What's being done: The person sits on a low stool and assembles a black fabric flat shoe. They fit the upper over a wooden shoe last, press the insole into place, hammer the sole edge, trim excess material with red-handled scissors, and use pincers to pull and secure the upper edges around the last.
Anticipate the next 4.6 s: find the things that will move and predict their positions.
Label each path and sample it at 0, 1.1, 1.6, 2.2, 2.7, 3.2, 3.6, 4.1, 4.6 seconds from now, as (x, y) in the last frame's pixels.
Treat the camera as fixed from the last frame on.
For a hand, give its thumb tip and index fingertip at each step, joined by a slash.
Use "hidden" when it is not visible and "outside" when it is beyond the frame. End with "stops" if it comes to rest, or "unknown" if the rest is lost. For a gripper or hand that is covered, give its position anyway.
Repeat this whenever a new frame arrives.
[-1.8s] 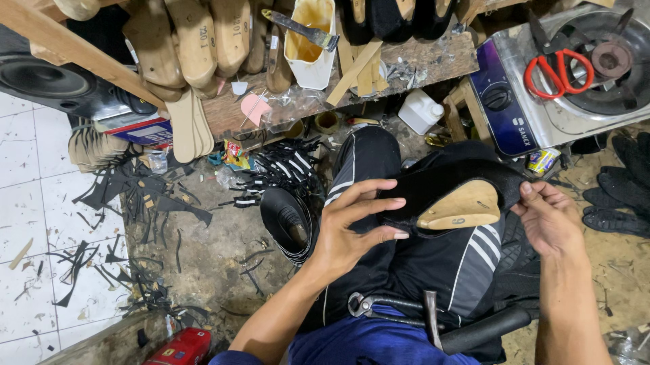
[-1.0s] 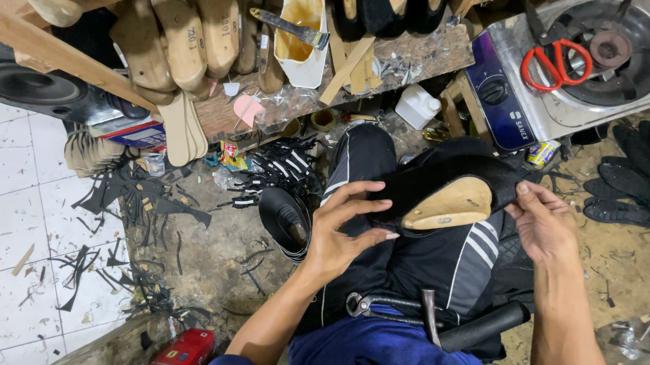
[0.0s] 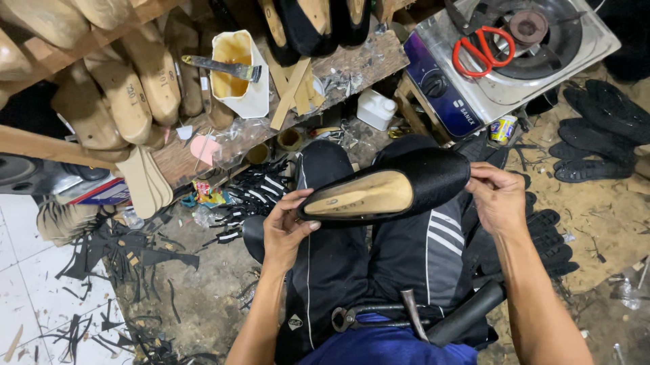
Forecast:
black shoe on wooden last: (386, 189) (386, 194) (392, 195) (403, 197) (387, 192) (374, 204) (332, 179) (307, 165) (316, 167)
metal lasting pincers: (372, 316) (372, 316) (372, 316) (372, 316) (372, 316) (372, 316) (372, 316) (364, 315) (402, 243)
left hand: (317, 226)/(305, 204) (323, 235)/(310, 211) (342, 246)/(327, 213) (351, 257)/(338, 220) (319, 227)/(314, 198) (431, 232)/(447, 202) (340, 178)/(327, 145) (299, 145)/(286, 117) (314, 148)/(298, 116)
right hand: (463, 183)/(465, 168) (469, 172)/(474, 175) (471, 168)/(469, 171) (472, 167)/(473, 171) (472, 171)/(473, 174) (473, 207)/(472, 208) (386, 304)/(387, 301) (371, 334)/(379, 320) (385, 264)/(401, 257)

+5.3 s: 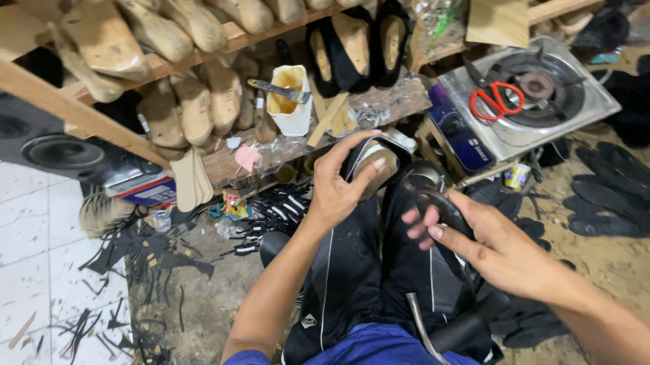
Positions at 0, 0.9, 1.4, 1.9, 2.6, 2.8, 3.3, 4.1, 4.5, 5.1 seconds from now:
black shoe on wooden last: (376, 167) (393, 167) (370, 144) (375, 147) (375, 153) (375, 156) (375, 170) (387, 217) (394, 232) (399, 233)
metal lasting pincers: (439, 213) (427, 188) (384, 163) (395, 171) (387, 174) (383, 178) (382, 190) (393, 308) stops
black-handled cobbler's hammer: (457, 330) (457, 330) (457, 330) (457, 330) (457, 330) (457, 330) (457, 330) (453, 337) (496, 311) (487, 224)
left hand: (380, 164)/(375, 133) (396, 172)/(404, 137) (368, 145)/(371, 110) (369, 147)/(372, 116) (369, 157)/(374, 124) (367, 160)/(371, 126) (365, 158)/(383, 135) (381, 164)/(384, 127) (388, 185)/(390, 156) (401, 205)/(406, 181)
right hand: (432, 228)/(425, 221) (410, 202)/(428, 189) (370, 171)/(382, 159) (383, 190)/(385, 176) (372, 180)/(386, 174) (376, 195)/(393, 186) (374, 202)/(389, 193) (442, 337)/(451, 301) (515, 328)/(502, 288) (426, 210)/(432, 198)

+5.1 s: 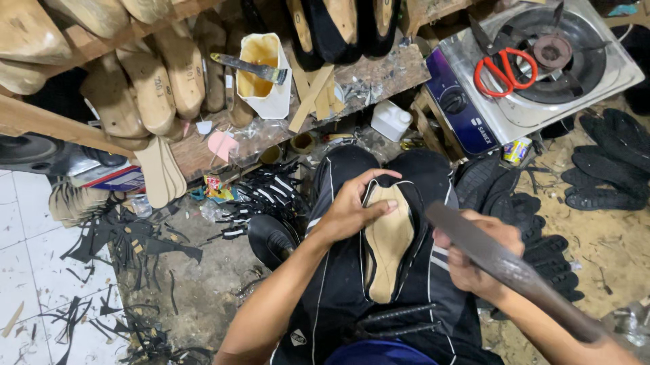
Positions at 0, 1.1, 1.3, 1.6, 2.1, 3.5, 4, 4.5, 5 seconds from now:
black shoe on wooden last: (391, 238) (386, 246) (371, 224) (383, 204) (376, 192) (377, 255) (396, 306) stops
black-handled cobbler's hammer: (498, 264) (457, 321) (445, 342) stops
left hand: (393, 207)/(399, 178) (392, 230)/(383, 201) (366, 205)/(354, 171) (354, 171)/(354, 140) (366, 185)/(358, 155) (369, 273)/(366, 227) (367, 288)/(365, 259) (357, 267)/(351, 277) (360, 263)/(384, 258)
right hand: (423, 228)/(431, 213) (441, 321)/(444, 293) (446, 336)/(443, 300) (450, 247)/(419, 228) (408, 273)/(434, 220) (426, 239)/(415, 214) (433, 276)/(436, 271) (443, 266)/(448, 267) (430, 263)/(434, 259)

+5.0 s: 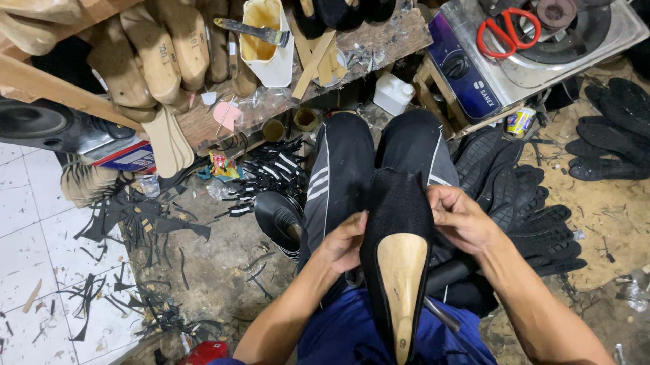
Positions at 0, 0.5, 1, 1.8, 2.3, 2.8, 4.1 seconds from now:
black shoe on wooden last: (398, 259) (392, 230) (375, 128) (375, 144) (379, 133) (379, 133) (379, 121)
metal lasting pincers: hidden hidden (374, 270) (432, 160) (429, 152) (450, 151) (447, 173)
left hand: (364, 218)/(387, 215) (357, 204)/(377, 199) (417, 140)/(399, 131) (397, 152)/(401, 121) (405, 143)/(409, 109) (422, 133)/(421, 111) (347, 128)/(322, 102)
right hand: (432, 215)/(436, 212) (410, 197)/(405, 191) (372, 273)/(374, 262) (430, 183)/(432, 175) (425, 167)/(434, 149) (438, 166)/(451, 163) (430, 174)/(434, 176)

